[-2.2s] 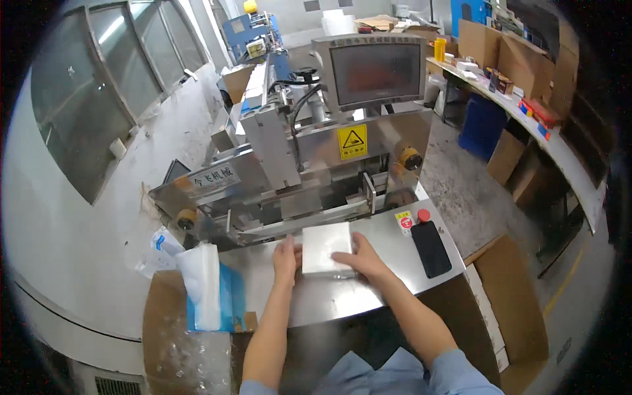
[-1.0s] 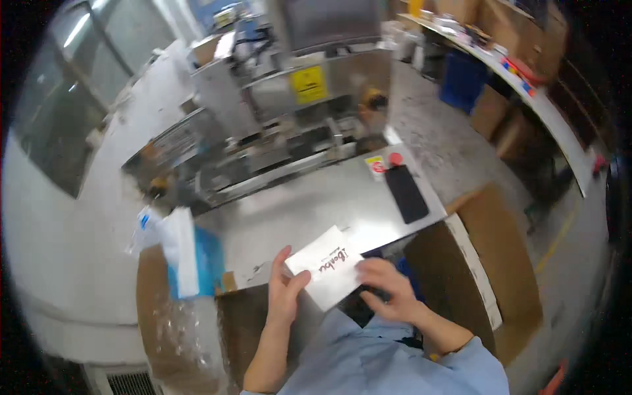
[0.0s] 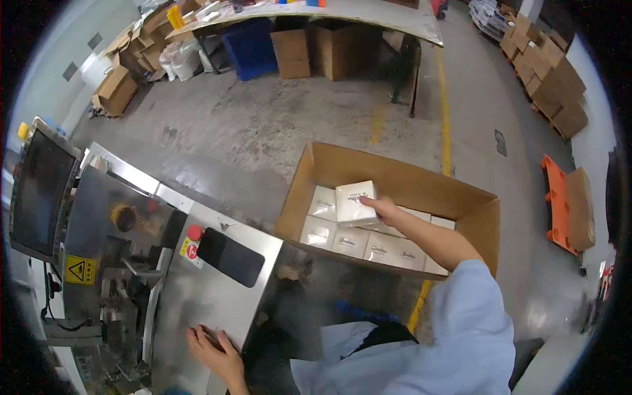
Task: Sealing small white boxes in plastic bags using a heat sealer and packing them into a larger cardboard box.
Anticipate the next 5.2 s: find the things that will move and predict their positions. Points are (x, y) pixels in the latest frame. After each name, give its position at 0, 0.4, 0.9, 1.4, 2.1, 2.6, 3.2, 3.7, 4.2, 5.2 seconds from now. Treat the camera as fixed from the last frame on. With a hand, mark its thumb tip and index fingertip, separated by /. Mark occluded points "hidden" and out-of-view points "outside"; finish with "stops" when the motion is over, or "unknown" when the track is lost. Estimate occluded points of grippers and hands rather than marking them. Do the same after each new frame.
white wrapped box with logo: (355, 202) (315, 208) (322, 201) stops
clear plastic bag: hidden hidden hidden hidden outside outside outside (231, 392) (192, 352) (171, 338)
left hand: (220, 333)/(200, 326) (222, 340)/(199, 334) (224, 351)/(210, 346) outside outside outside outside outside/(207, 388) (159, 346)/(162, 347) (215, 354)/(193, 353)
right hand: (366, 200)/(368, 197) (319, 203)/(313, 191) (334, 223)/(339, 213) (326, 208)/(323, 200) (276, 254)/(262, 240) outside/(168, 380) (224, 384)/(217, 382) (223, 374)/(218, 371) (170, 321)/(173, 315) (155, 320)/(137, 305)

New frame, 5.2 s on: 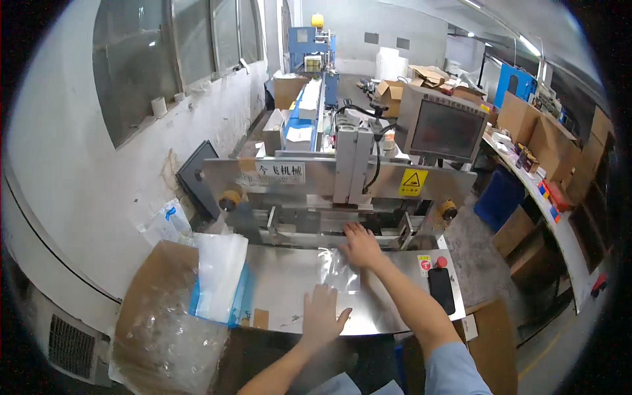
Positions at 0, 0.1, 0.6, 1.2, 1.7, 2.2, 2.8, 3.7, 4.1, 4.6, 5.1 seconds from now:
white wrapped box with logo: hidden hidden hidden (341, 258) (341, 259) (346, 299) (477, 332) (443, 338) hidden hidden hidden
clear plastic bag: hidden hidden hidden hidden hidden hidden hidden hidden hidden (228, 229) (369, 335)
left hand: (349, 310)/(334, 290) (348, 310)/(334, 291) (341, 309)/(326, 292) (335, 309)/(317, 291) (322, 282)/(306, 269) (337, 295)/(326, 283) (365, 258)/(357, 245) (221, 275)/(220, 266) (205, 258)/(199, 259) (219, 251)/(222, 248) (356, 321)/(353, 327)
right hand: (343, 247)/(348, 227) (343, 245)/(348, 225) (343, 233)/(347, 224) (365, 247)/(366, 238) (362, 274)/(367, 263) (363, 300)/(376, 264) (484, 337)/(492, 322) (437, 355)/(437, 358) (467, 324)/(465, 320) (472, 302)/(473, 292) (380, 312)/(384, 311)

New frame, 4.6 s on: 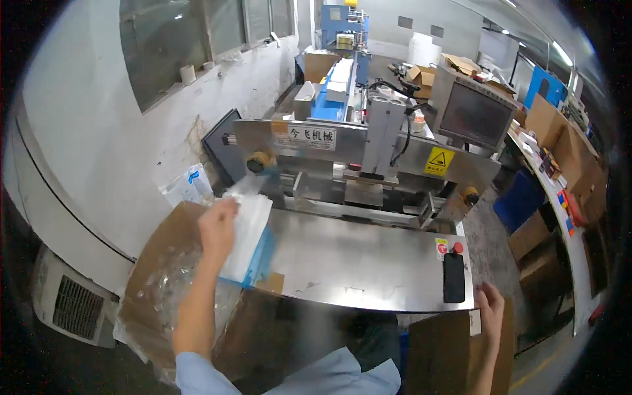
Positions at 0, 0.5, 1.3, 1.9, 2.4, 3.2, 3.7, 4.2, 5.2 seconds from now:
clear plastic bag: (245, 190) (372, 310) (375, 303) (383, 296) (363, 285) (353, 242) (356, 236) (355, 232) hidden
left hand: (233, 210)/(237, 208) (361, 293)/(357, 300) (361, 293)/(361, 288) (381, 295)/(383, 285) (348, 275)/(345, 272) (349, 217)/(345, 204) (363, 288)/(350, 264) (360, 284)/(343, 261) (340, 256)/(323, 244)
right hand: (478, 294)/(480, 284) (386, 287)/(390, 287) (387, 299)/(391, 296) (385, 302)/(391, 296) (391, 284)/(389, 279) (361, 218)/(365, 200) (360, 219)/(366, 201) (365, 208)/(369, 197) (385, 251)/(388, 241)

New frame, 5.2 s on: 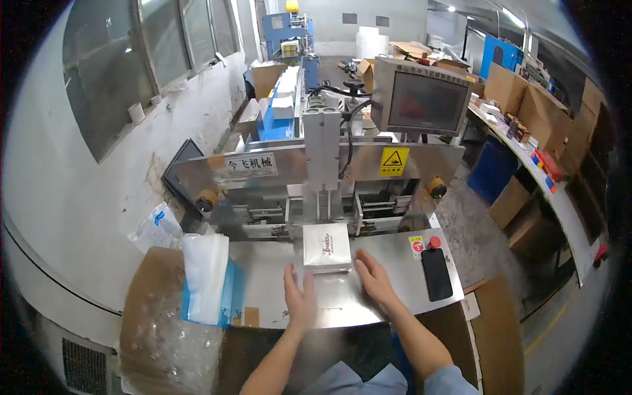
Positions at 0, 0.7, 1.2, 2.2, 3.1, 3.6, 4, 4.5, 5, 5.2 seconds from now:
white wrapped box with logo: (326, 247) (343, 294) (482, 303) hidden hidden hidden hidden hidden hidden hidden
clear plastic bag: hidden hidden hidden hidden (342, 323) (338, 336) (350, 322) (333, 299) (316, 243) (327, 247)
left hand: (312, 278)/(293, 267) (333, 289)/(320, 268) (284, 215)/(287, 217) (178, 270)/(174, 264) (321, 318)/(326, 312) (315, 303)/(311, 302) (330, 323)/(329, 316) (309, 285)/(307, 286) (306, 218)/(304, 215) (316, 217)/(314, 205)
right hand: (359, 263)/(361, 251) (363, 284)/(370, 253) (490, 313)/(489, 302) (475, 324)/(474, 322) (354, 313)/(356, 293) (363, 318)/(361, 313) (368, 317)/(370, 310) (365, 284)/(361, 284) (347, 212)/(348, 212) (334, 232)/(335, 218)

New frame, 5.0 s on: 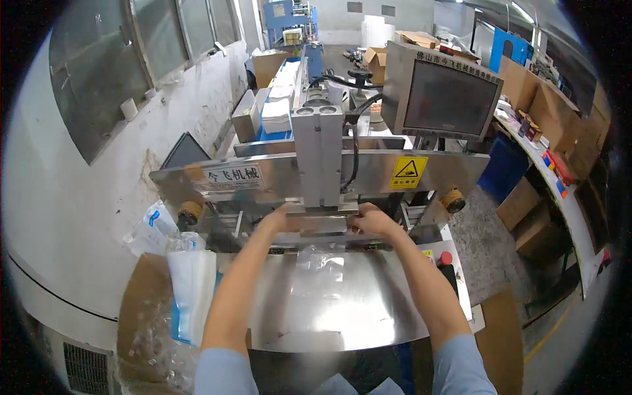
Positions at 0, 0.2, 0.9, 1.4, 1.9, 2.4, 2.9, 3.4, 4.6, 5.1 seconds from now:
clear plastic bag: (321, 255) (332, 262) (332, 265) (328, 265) hidden hidden hidden hidden hidden hidden
white wrapped box with logo: hidden hidden hidden hidden (333, 264) (330, 264) (347, 293) (382, 330) (362, 366) (418, 328)
left hand: (311, 226)/(308, 221) (321, 228)/(319, 214) (342, 313)/(322, 295) (335, 320)/(312, 303) (331, 319)/(303, 301) (314, 294)/(294, 278) (305, 271)/(308, 274) (345, 251)/(339, 250) (285, 343)/(296, 336) (404, 337)/(394, 311)
right hand: (356, 223)/(357, 222) (341, 245)/(342, 230) (337, 244)/(337, 221) (340, 231)/(337, 217) (356, 256)/(358, 237) (359, 278)/(365, 262) (356, 289)/(367, 268) (394, 338)/(397, 300) (397, 371)/(391, 341) (434, 342)/(430, 327)

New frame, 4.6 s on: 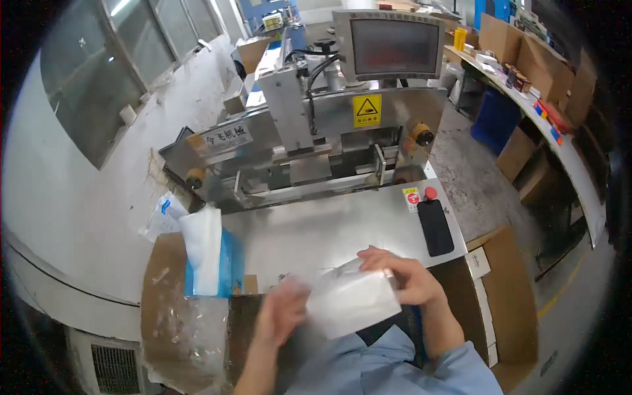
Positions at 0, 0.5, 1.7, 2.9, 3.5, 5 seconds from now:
white wrapped box with logo: (353, 300) (408, 263) (488, 290) (488, 290) (488, 290) hidden
clear plastic bag: hidden hidden hidden (332, 285) (349, 281) (313, 204)
left hand: (279, 285)/(291, 280) (391, 269)/(378, 245) (176, 232)/(175, 240) (312, 262)/(310, 257) (345, 282)/(348, 264) (303, 182)/(298, 183)
right hand: (383, 300)/(371, 266) (425, 275)/(421, 263) (484, 305)/(485, 304) (351, 271)/(357, 265) (357, 276)/(363, 269) (335, 175)/(337, 172)

